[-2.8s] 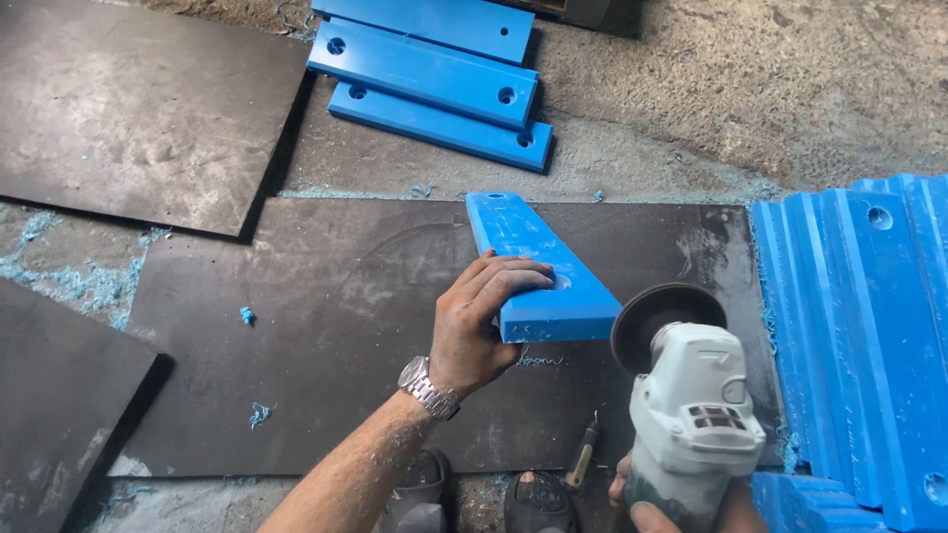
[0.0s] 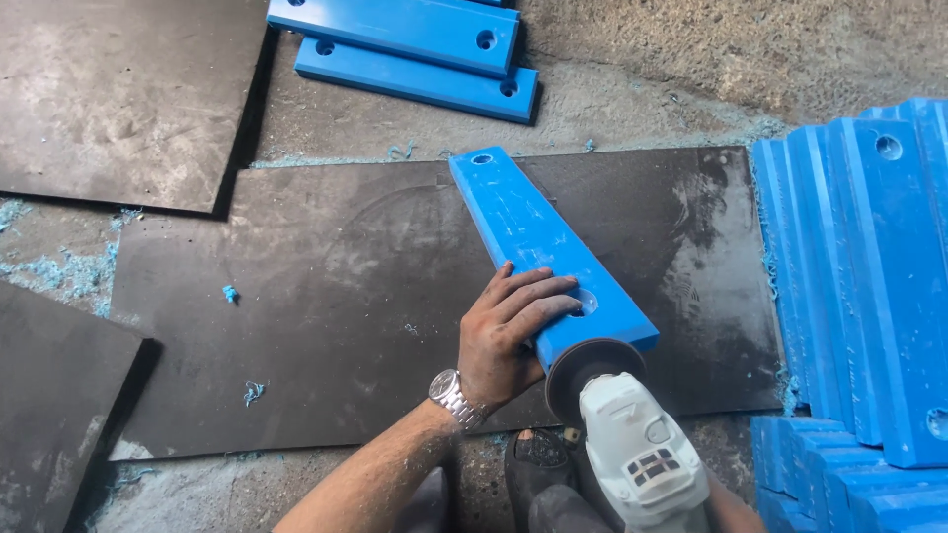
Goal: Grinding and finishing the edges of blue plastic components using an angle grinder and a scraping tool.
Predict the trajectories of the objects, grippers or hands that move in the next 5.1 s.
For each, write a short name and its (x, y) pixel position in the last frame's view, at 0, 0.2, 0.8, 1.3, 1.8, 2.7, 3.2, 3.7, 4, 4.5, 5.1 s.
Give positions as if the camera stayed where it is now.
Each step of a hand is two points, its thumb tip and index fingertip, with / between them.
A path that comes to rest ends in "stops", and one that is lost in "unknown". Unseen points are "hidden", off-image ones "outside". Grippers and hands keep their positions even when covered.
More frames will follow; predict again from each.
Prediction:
blue plastic bar with two holes: (541, 249) (540, 252) (492, 238) (510, 289) (515, 281) (551, 279) (552, 298) (547, 306) (542, 309) (371, 196) (437, 293)
angle grinder: hidden (708, 466) (753, 469) (735, 451) (677, 428) (487, 405) (682, 372) (684, 389) (580, 420) (652, 407) (692, 408)
left hand: (578, 351)/(574, 303) (574, 358)/(575, 311) (491, 297)/(493, 259) (492, 324)/(479, 286) (403, 337)/(393, 304) (441, 338)/(428, 304) (418, 334)/(430, 309) (424, 340)/(428, 317) (411, 344)/(423, 320) (323, 222)/(230, 177) (555, 314)/(573, 276)

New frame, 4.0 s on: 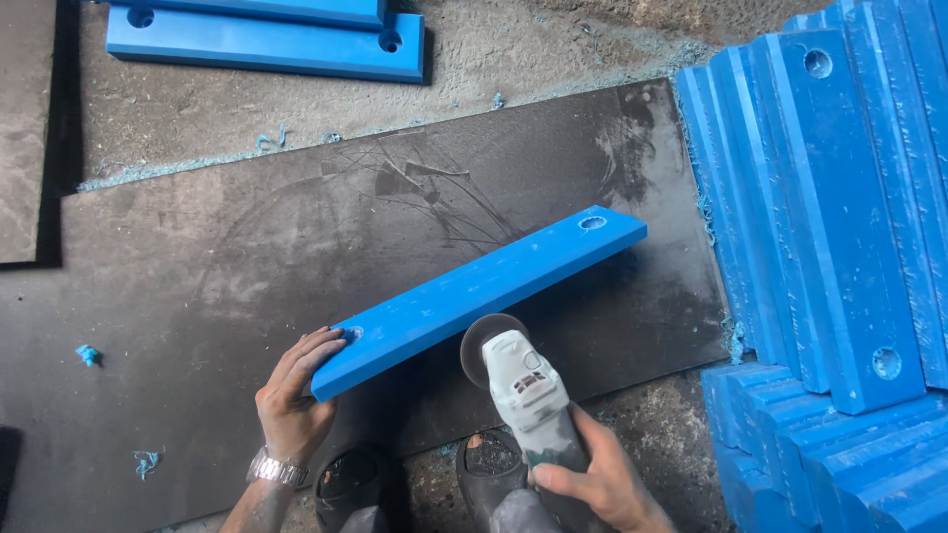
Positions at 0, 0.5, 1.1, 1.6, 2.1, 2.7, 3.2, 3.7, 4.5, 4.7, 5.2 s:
blue plastic bar with two holes: (478, 293) (163, 277) (351, 300) (331, 293) (489, 318) (487, 319) (483, 319) (484, 322) (504, 315) (499, 316) (489, 316)
angle grinder: (536, 412) (606, 367) (645, 366) (623, 383) (696, 348) (698, 344) (564, 352) (639, 357) (692, 365) (625, 368) (493, 388)
left hand: (334, 366)/(340, 339) (85, 344)/outside (493, 297)/(506, 252) (284, 323)/(269, 290) (432, 349)/(428, 316) (428, 348)/(426, 316) (421, 349)/(425, 316) (426, 347)/(425, 316) (392, 354)/(389, 324) (347, 368)/(344, 338) (323, 383)/(323, 344)
right hand: (544, 470)/(533, 412) (605, 426)/(594, 380) (637, 413)/(633, 368) (616, 420)/(610, 388) (673, 377)/(683, 345) (674, 370)/(688, 339) (555, 416)/(572, 354) (625, 391)/(636, 354) (680, 392)/(681, 359) (617, 402)/(629, 353) (491, 437)/(498, 367)

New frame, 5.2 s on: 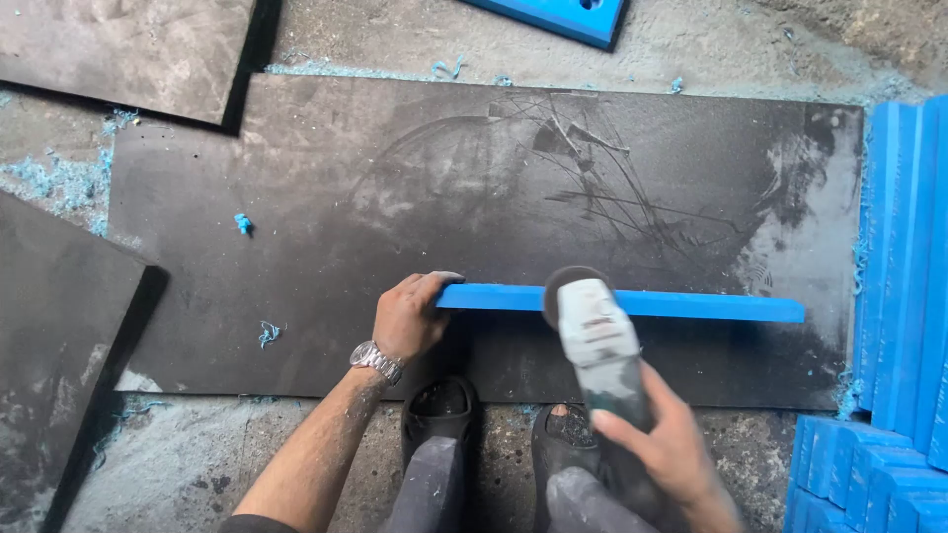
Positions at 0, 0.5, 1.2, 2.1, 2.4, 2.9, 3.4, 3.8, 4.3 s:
blue plastic bar with two holes: (625, 303) (610, 302) (604, 302) (608, 305) (608, 285) (831, 268) outside (935, 324) (906, 297)
angle grinder: (607, 373) (526, 356) (564, 374) (844, 425) (871, 430) (869, 454) (894, 493) (906, 495) (777, 451)
left hand: (441, 312)/(456, 276) (434, 307)/(441, 274) (437, 313)/(443, 275) (467, 303)/(463, 272) (473, 288)/(460, 257) (762, 307)/(822, 244) (862, 378)/outside (866, 398)/outside (869, 401)/outside
right hand: (598, 418)/(614, 355) (520, 400)/(533, 330) (562, 428)/(569, 365) (837, 438)/(817, 418) (863, 453)/(847, 420) (813, 507)/(855, 431) outside/(919, 491) outside/(889, 472) outside/(866, 469)

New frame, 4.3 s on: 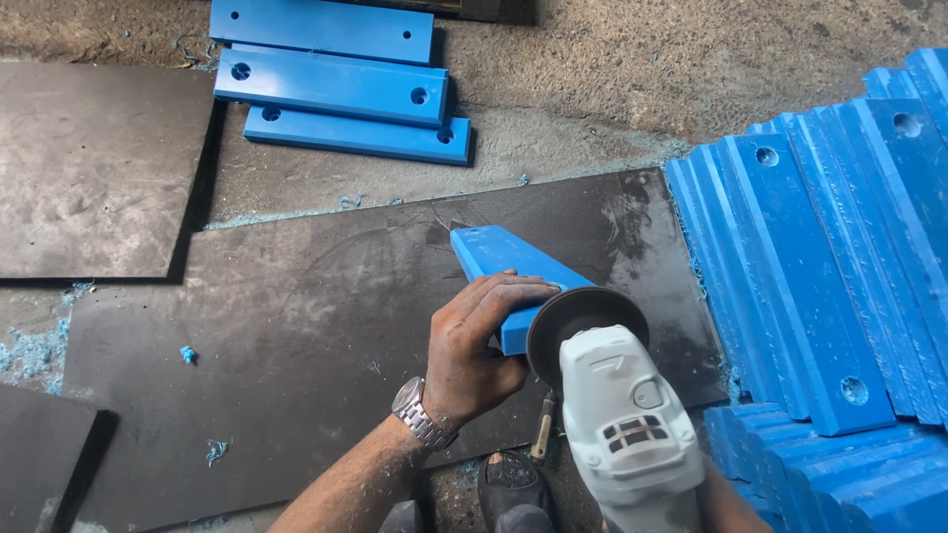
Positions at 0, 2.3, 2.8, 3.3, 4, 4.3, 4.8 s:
blue plastic bar with two holes: (521, 269) (539, 285) (553, 244) (571, 258) (452, 352) (406, 371) (395, 350)
angle grinder: (630, 437) hidden hidden (652, 422) (702, 435) (644, 410) (637, 369)
left hand: (551, 339)/(548, 291) (566, 359)/(583, 309) (513, 272)/(536, 220) (544, 284)/(557, 235) (429, 449)/(399, 382) (305, 496)/(303, 469) (304, 432)/(281, 429)

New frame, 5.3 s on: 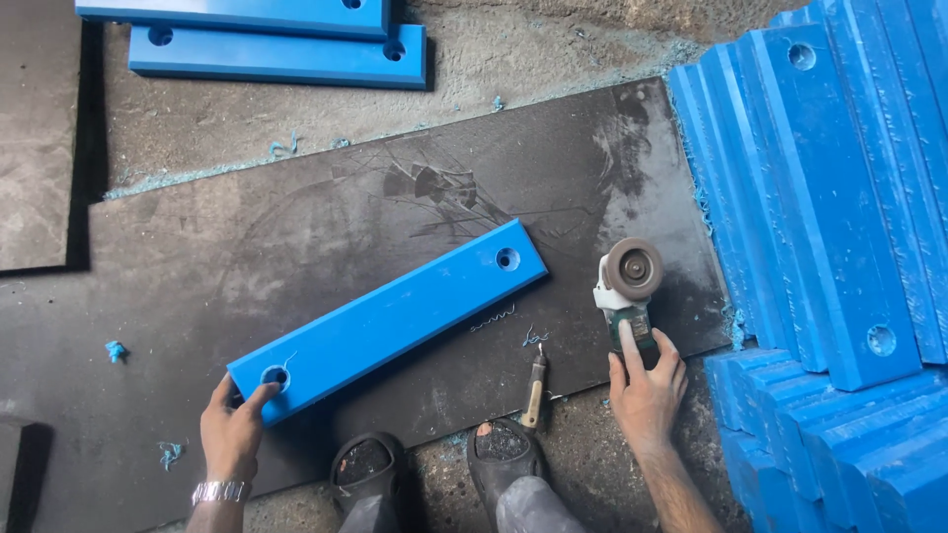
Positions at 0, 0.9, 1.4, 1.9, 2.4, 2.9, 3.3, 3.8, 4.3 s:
blue plastic bar with two holes: (393, 320) (359, 357) (365, 357) (369, 353) (386, 343) (424, 327) (400, 334) (404, 339) (410, 334)
angle grinder: (628, 314) (614, 334) stops
hand scraping tool: (535, 388) (500, 313) (506, 299) (504, 275) (501, 249) (386, 329) (306, 375) (307, 362) hidden
left hand: (275, 388)/(244, 369) (403, 381)/(373, 306) (404, 384)/(376, 311) (412, 382)/(385, 307) (430, 369)/(397, 297) (338, 419)/(281, 349) (333, 419)/(265, 360) (333, 419)/(272, 362) (332, 409)/(277, 356)
right hand: (609, 360)/(620, 326) (503, 319)/(511, 302) (507, 306)/(527, 300) (486, 312)/(493, 304) (499, 254)/(513, 243) (403, 334)/(389, 319) (322, 380)/(324, 368) (308, 369)/(327, 355) (321, 402)/(326, 390)

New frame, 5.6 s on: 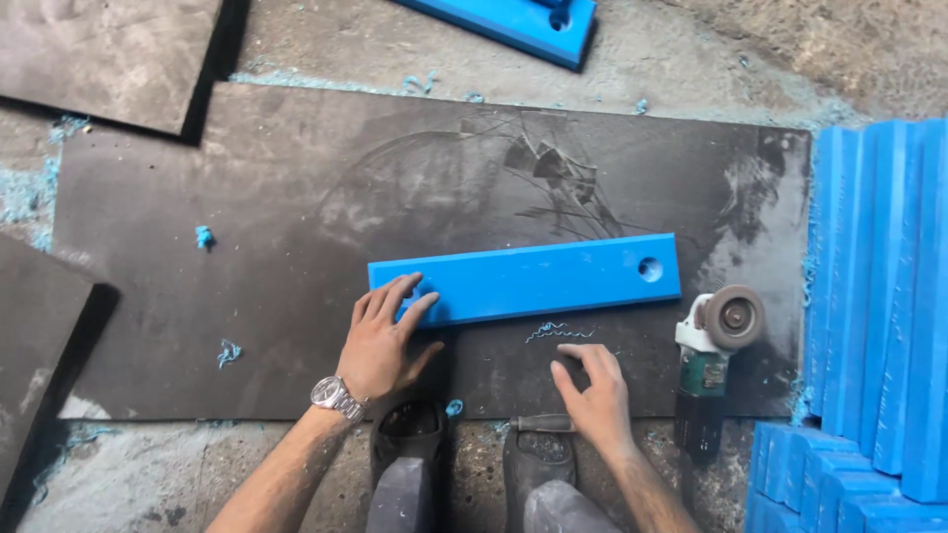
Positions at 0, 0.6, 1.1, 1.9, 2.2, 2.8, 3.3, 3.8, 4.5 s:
blue plastic bar with two holes: (524, 280) (501, 305) (504, 312) outside stops
blue plastic bar with two holes: (932, 303) (932, 303) (932, 303) (932, 303) (932, 303) (930, 319) (941, 332) (559, 410) (484, 293)
left hand: (439, 349)/(438, 299) (436, 327)/(450, 325) (431, 388)/(456, 304) (537, 378)/(529, 344) (598, 404)/(596, 368) (629, 459)/(633, 422) (568, 426)/(567, 398) (552, 421)/(597, 394) (478, 310)/(465, 285)
right hand: (556, 368)/(563, 351) (581, 357)/(566, 357) (527, 332)/(505, 326) (541, 314)/(520, 309) (657, 477)/(656, 461) (856, 362)/outside (866, 358)/outside (615, 521)/(622, 417) (674, 391)/(735, 400)

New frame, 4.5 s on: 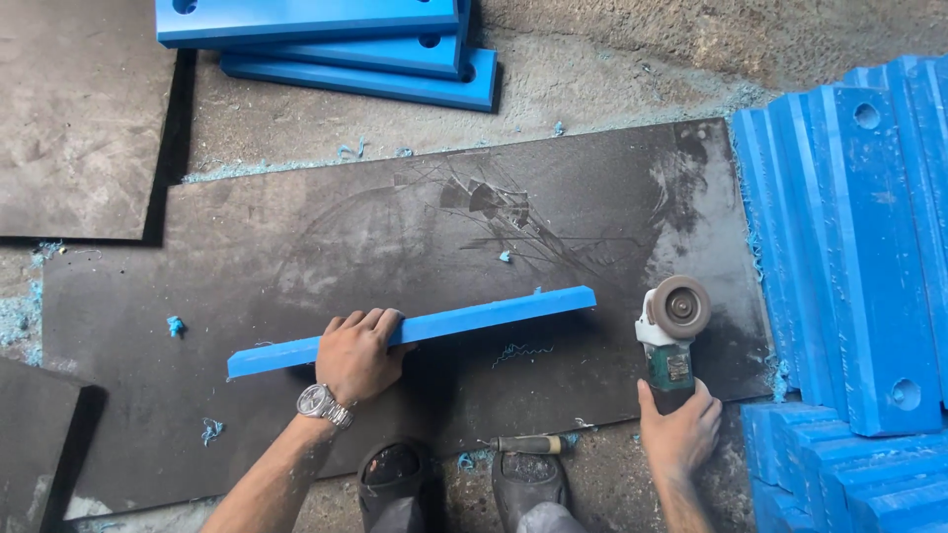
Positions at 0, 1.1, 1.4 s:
angle grinder: (670, 355) (720, 367) (722, 368)
blue plastic bar with two holes: (415, 329) (491, 311) (492, 313)
left hand: (412, 347)/(394, 325) (431, 333)/(420, 312) (429, 334)/(421, 309)
right hand: (642, 385)/(703, 381) (699, 408)/(717, 360) (702, 404)/(731, 352)

